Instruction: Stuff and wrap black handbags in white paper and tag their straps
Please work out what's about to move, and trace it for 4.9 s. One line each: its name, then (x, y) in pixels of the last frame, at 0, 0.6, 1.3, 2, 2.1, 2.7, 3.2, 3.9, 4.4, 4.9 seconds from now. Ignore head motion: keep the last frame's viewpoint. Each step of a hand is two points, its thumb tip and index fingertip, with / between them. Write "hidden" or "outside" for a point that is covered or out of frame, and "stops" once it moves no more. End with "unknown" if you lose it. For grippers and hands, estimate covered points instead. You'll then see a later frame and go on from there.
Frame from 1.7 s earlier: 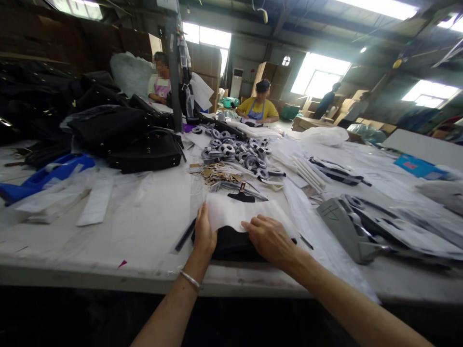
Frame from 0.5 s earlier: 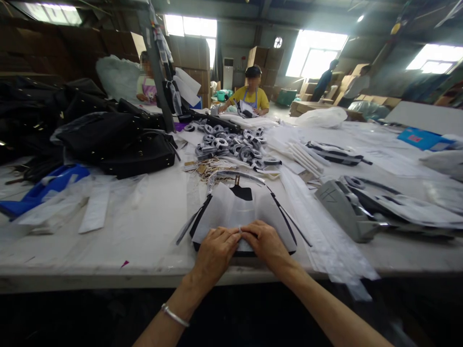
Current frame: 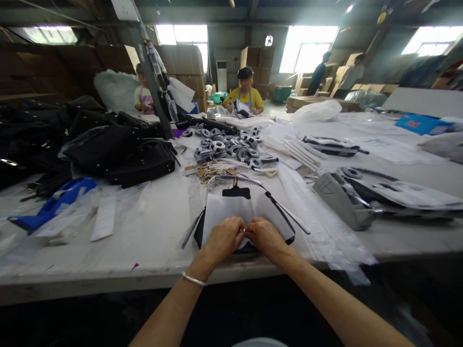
black handbag: (242, 222) (242, 221) (240, 223) (238, 224) (239, 223) (238, 221) (241, 226) (236, 227) (237, 229) (238, 231)
white wrapping paper sheet: (241, 214) (240, 215) (240, 217) (238, 220) (239, 220) (239, 219) (241, 223) (236, 227) stops
left hand: (240, 233)/(243, 232) (235, 226)/(238, 230) (229, 223)/(236, 219) (235, 222)/(238, 210) (234, 218)/(234, 209) (232, 207)/(228, 208) (232, 205)/(228, 210) (216, 205)/(220, 202) (213, 206)/(219, 201) (235, 226)/(239, 226)
right hand: (246, 231)/(246, 238) (244, 230)/(238, 228) (245, 233)/(239, 230) (238, 207)/(238, 210) (239, 210)/(239, 212) (237, 205)/(243, 207) (243, 196)/(247, 192) (242, 210)/(236, 204) (240, 244)/(236, 233) (241, 233)/(238, 230)

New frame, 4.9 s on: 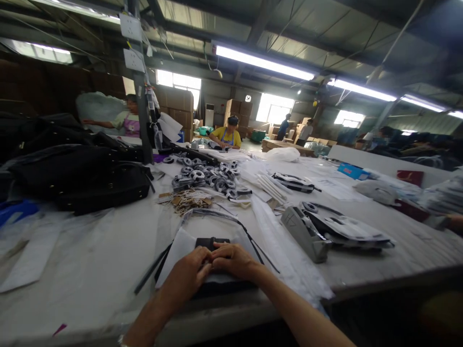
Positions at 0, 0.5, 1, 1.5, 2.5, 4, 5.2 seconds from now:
left hand: (208, 258)/(212, 258) (209, 274)/(211, 272) (211, 277)/(211, 281) (211, 278)/(211, 281) (212, 276)/(218, 271) (206, 275)/(214, 274) unknown
right hand: (213, 266)/(210, 262) (216, 268)/(213, 261) (220, 261)/(214, 259) (218, 265)/(213, 262) (215, 266)/(211, 266) (214, 268)/(216, 268) (246, 200)/(243, 200)

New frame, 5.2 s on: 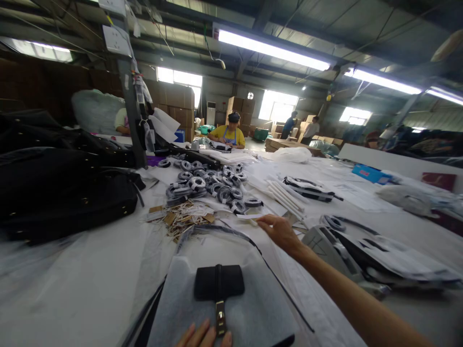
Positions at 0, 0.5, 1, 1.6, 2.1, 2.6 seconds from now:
black handbag: hidden (218, 293) (217, 305) (215, 325) (215, 320) (220, 315)
white wrapping paper sheet: hidden (218, 296) (215, 306) (211, 324) (213, 318) (216, 312)
white rectangular foam pad: hidden (276, 201) (279, 195) (218, 321) (219, 320) (220, 313)
right hand: (258, 225)/(254, 224) (271, 212)/(271, 209) (292, 200)/(292, 201) (250, 346)/(230, 335) outside/(228, 338) outside/(226, 322)

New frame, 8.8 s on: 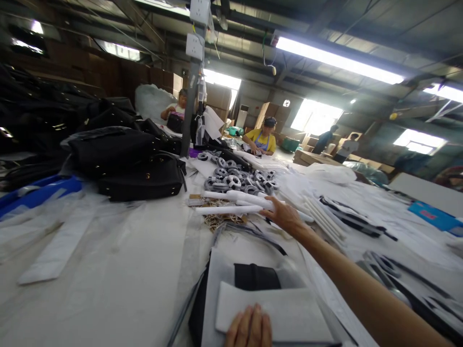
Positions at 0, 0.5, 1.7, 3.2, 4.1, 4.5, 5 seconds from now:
black handbag: (256, 305) (262, 313) (261, 311) (259, 310) (257, 302) (253, 289) (246, 274)
white wrapping paper sheet: (256, 301) (259, 304) (258, 306) (252, 300) (238, 289) (222, 281) (215, 266)
white rectangular foam pad: (269, 313) (274, 317) (258, 312) (255, 302) (252, 287) (237, 270) (229, 253)
bunch of white foam tubes: (237, 202) (249, 210) stops
white foam tube: hidden outside outside (267, 338) (282, 327) (267, 300) (251, 278)
translucent wrapping strip: hidden hidden hidden hidden (356, 333) (355, 342) (321, 344)
right hand: (263, 208)/(266, 202) outside outside/(277, 321) (277, 329)/(271, 317) (368, 325)/(363, 331) (335, 325)/(331, 330) unknown

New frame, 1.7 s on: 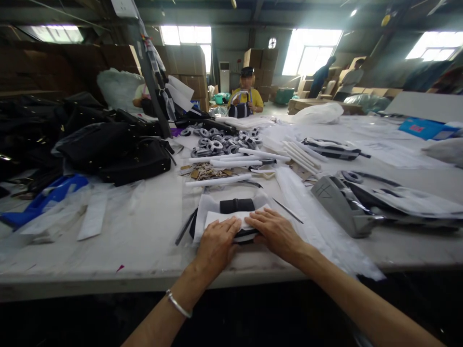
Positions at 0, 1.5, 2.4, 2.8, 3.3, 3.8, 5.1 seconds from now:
black handbag: (235, 220) (231, 218) (226, 213) (223, 207) (216, 199) (215, 197) (217, 222)
white wrapping paper sheet: (233, 218) (225, 214) (211, 209) (200, 207) (193, 200) (193, 195) (211, 217)
white rectangular foam pad: (233, 221) (228, 215) (222, 206) (210, 199) (201, 190) (202, 185) (219, 216)
white foam tube: (242, 236) (238, 230) (243, 220) (233, 210) (220, 201) (217, 200) (235, 240)
translucent wrapping strip: hidden hidden (311, 220) (295, 219) (277, 227) (261, 234) (245, 191)
left hand: (231, 240)/(241, 221) (227, 229)/(235, 216) (214, 224)/(220, 212) (207, 220)/(211, 205) (201, 215)/(198, 202) (199, 215)/(194, 202) (210, 233)/(220, 223)
right hand: (254, 234)/(245, 221) (243, 224)/(241, 220) (319, 214)/(316, 219) (284, 214)/(282, 218) unknown

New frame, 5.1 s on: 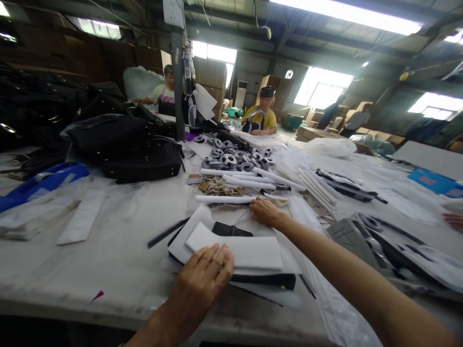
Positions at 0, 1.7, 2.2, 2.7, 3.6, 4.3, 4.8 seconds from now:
black handbag: (231, 258) (252, 259) (256, 246) (255, 264) (246, 261) stops
white wrapping paper sheet: (224, 250) (246, 243) (250, 230) (247, 251) (238, 254) stops
white rectangular foam pad: (235, 250) (255, 242) (258, 229) (256, 255) (251, 263) (251, 262) (251, 258)
white foam tube: (253, 289) (268, 272) (265, 251) (269, 288) (262, 299) (263, 299) (259, 294)
translucent wrapping strip: (257, 217) (259, 261) (263, 288) (269, 324) (259, 224) (281, 322) (269, 303)
left hand: (222, 272)/(234, 260) (246, 262)/(252, 252) (243, 254)/(244, 243) (242, 275)/(255, 264) (242, 290)/(259, 275) (243, 291)/(259, 277) (241, 283)/(257, 272)
right hand: (255, 213)/(252, 214) (217, 300)/(214, 293) unknown

